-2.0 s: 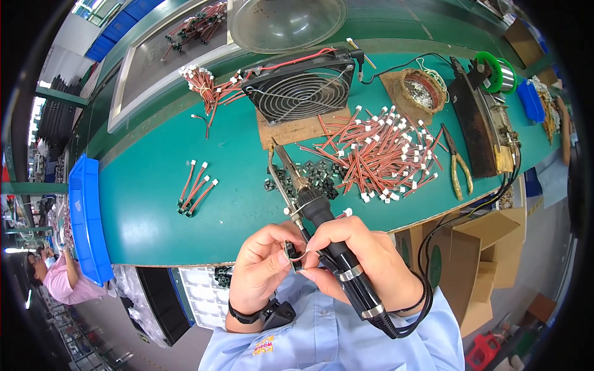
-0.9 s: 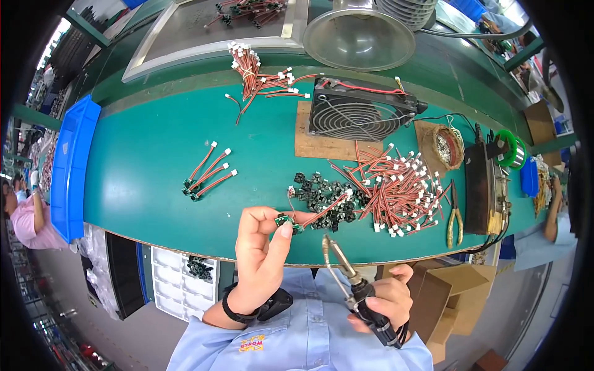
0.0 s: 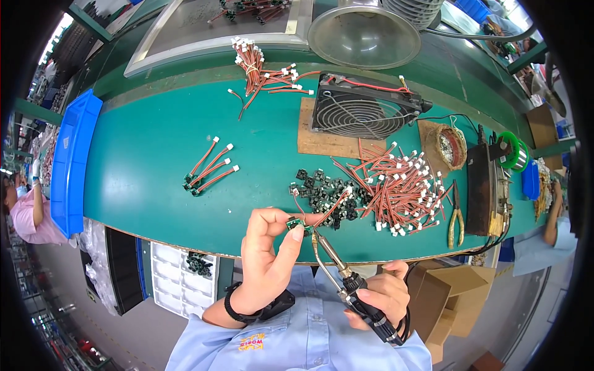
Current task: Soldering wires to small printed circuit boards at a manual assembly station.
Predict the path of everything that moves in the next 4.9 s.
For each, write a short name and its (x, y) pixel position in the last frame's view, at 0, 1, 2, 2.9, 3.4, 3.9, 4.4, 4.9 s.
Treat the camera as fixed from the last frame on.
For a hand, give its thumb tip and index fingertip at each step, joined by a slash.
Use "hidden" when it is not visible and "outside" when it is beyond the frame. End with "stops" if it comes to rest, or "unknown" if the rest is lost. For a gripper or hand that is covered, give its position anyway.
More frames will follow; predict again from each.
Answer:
black soldering iron with solder feed tube: (358, 292) (357, 298) (407, 289) (416, 211) (415, 201) (372, 251) (424, 251) (421, 256)
green circuit board pair with two red wire leads: hidden (298, 228) (299, 236) (210, 194) (222, 189) stops
red wire lead with white connector: hidden hidden hidden hidden hidden (346, 267) (395, 265) (396, 270)
pile of small dark circuit boards: (327, 197) (327, 197) (327, 197) (327, 197) (327, 197) (327, 197) (327, 197) (340, 213)
right hand: (343, 308)/(355, 293) (339, 311)/(352, 298) (380, 317)/(416, 295) (389, 212)/(412, 203) (382, 199)/(406, 190) (348, 271)/(359, 261) (381, 270)/(411, 263) (385, 271)/(416, 263)

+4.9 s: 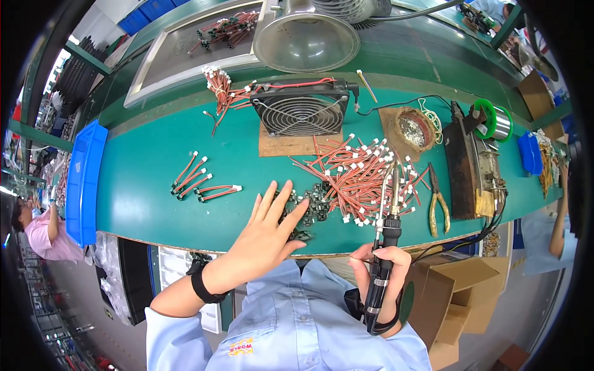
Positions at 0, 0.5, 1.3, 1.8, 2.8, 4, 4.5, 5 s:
black soldering iron with solder feed tube: (387, 243) (382, 248) (331, 242) (313, 235) (312, 237) (310, 239) (322, 238) (344, 231)
small green circuit board pair: hidden hidden (279, 274) (269, 265) (274, 267) (274, 269) (282, 265) (276, 256)
red wire lead with white connector: (360, 259) (357, 261) (296, 274) (283, 271) (288, 271) (290, 272) (296, 264) (306, 245)
pile of small dark circuit boards: (304, 208) (301, 212) (291, 210) stops
left hand: (300, 243)/(303, 197) (310, 264)/(305, 245) (275, 274)/(279, 258) (261, 259)/(279, 255) (264, 266)/(282, 252) (265, 267)/(280, 255) (276, 268)/(284, 255) (269, 252)/(268, 248)
right hand: (351, 261)/(379, 250) (348, 261)/(371, 252) (301, 276)/(329, 245) (283, 275)/(301, 249) (282, 275)/(300, 245) (284, 276)/(300, 245) (292, 271)/(304, 245) (301, 256)/(326, 230)

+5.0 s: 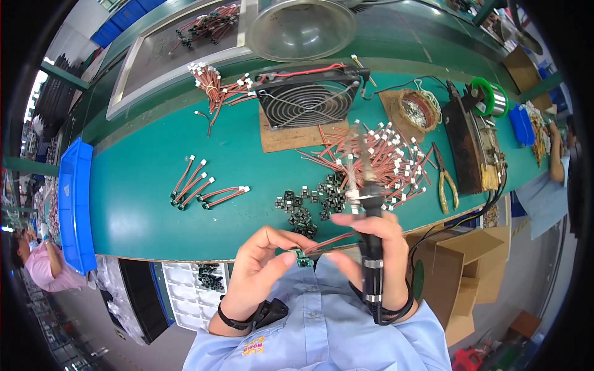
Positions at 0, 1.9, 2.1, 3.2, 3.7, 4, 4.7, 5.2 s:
black soldering iron with solder feed tube: (371, 223) (349, 279) (349, 280) (446, 204) (351, 283) (349, 283) (351, 284) (445, 196)
small green circuit board pair: (303, 258) (288, 225) (289, 225) (279, 237) (276, 226) stops
red wire lead with white connector: (332, 241) (310, 198) (311, 197) (311, 210) (301, 192) (302, 191) (306, 198) (309, 203)
left hand: (294, 255)/(292, 250) (286, 227)/(279, 224) (285, 227)/(279, 224) (266, 235)/(266, 233) (271, 230)/(266, 226) (272, 229)/(267, 225) unknown
right hand: (329, 254)/(354, 223) (340, 294)/(344, 275) (338, 298)/(347, 275) (426, 204)/(446, 186) (338, 304)/(344, 291) (335, 308)/(347, 287) (341, 307)/(349, 289) (437, 187)/(455, 168)

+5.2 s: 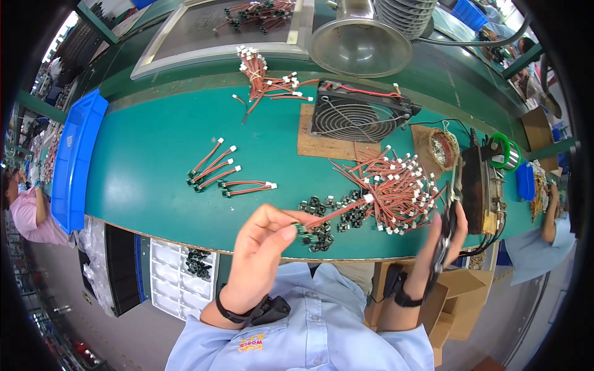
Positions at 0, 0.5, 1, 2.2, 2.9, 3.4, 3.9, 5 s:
black soldering iron with solder feed tube: (447, 227) (406, 206) (408, 199) (366, 243) (393, 240) (377, 239) (364, 240) (365, 242)
small green circuit board pair: (303, 232) (266, 226) (279, 224) hidden (320, 254) (323, 256) (316, 255) (318, 258)
red wire lead with white connector: (339, 211) (292, 201) (303, 198) hidden (349, 245) (337, 253) (329, 253) (331, 257)
red wire lead with white connector: hidden hidden hidden (339, 264) (350, 262) (342, 270) (331, 274) (337, 275)
left hand: (291, 227)/(291, 227) (255, 223)/(255, 222) (270, 223)/(273, 220) (326, 268)/(331, 260) (323, 263)/(324, 246) (316, 249)/(327, 236) (308, 247)/(316, 239) (308, 256)/(323, 243)
right hand: (441, 217)/(460, 204) (383, 208)/(396, 201) (376, 193)/(396, 187) (347, 271)/(354, 259) (354, 268)/(387, 247) (341, 268)/(373, 247) (327, 273)/(360, 253) (327, 277)/(361, 255)

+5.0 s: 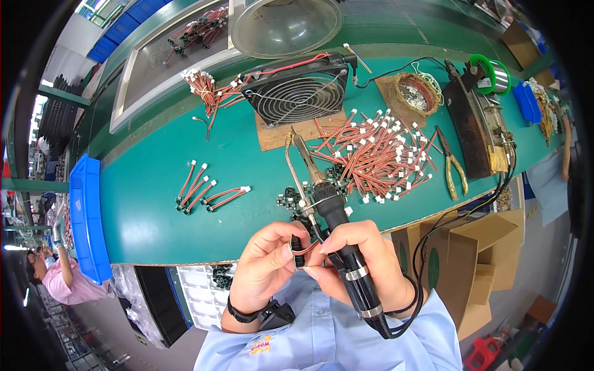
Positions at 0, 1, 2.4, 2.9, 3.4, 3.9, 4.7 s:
black soldering iron with solder feed tube: (337, 225) (341, 225) (360, 273) (360, 274) (360, 274) (361, 277) (449, 187)
small green circuit board pair: (297, 251) (301, 253) hidden hidden hidden (275, 219) (240, 215)
red wire lead with white connector: (310, 248) (311, 249) hidden hidden hidden (268, 197) (250, 193)
red wire lead with white connector: (312, 267) (315, 258) hidden hidden hidden (308, 193) (281, 192)
left hand: (284, 252)/(300, 234) (295, 257)/(301, 238) unknown
right hand: (308, 270)/(329, 242) (322, 265)/(328, 240) (352, 294)/(355, 270) (352, 294)/(355, 273) (353, 295)/(356, 275) (353, 296)/(356, 277) (431, 178)/(451, 156)

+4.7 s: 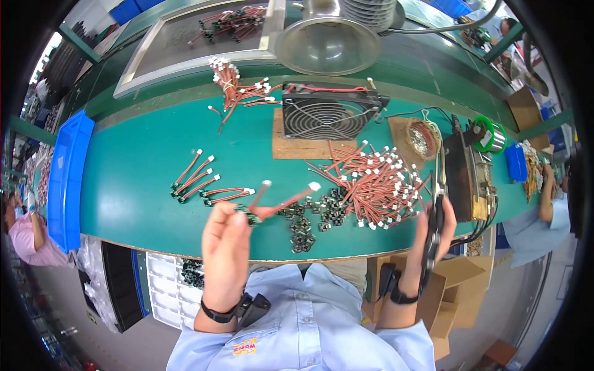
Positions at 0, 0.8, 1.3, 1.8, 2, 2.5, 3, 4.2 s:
black soldering iron with solder feed tube: (434, 224) (375, 188) (377, 249) (361, 257) (356, 256) (373, 244) (385, 244) (360, 240)
small green circuit board pair: (248, 215) (201, 199) stops
red wire lead with white connector: (259, 196) (218, 186) stops
red wire lead with white connector: (289, 201) (225, 202) stops
red wire lead with white connector: hidden hidden (346, 229) (334, 262) (330, 265) (342, 254) (354, 254) (329, 274)
left hand: (240, 215)/(246, 213) (190, 208)/(184, 203) (336, 259)/(333, 247) (318, 270)/(325, 264) (317, 272)/(323, 265) (293, 246)/(284, 237) (304, 253)/(307, 248) (300, 267)/(309, 257)
right hand: (420, 215)/(441, 198) (356, 197)/(364, 185) (348, 261)/(367, 264) (337, 273)/(341, 266) (333, 274)/(342, 266) (343, 256)/(363, 246) (350, 260)/(377, 246) (321, 277)/(353, 254)

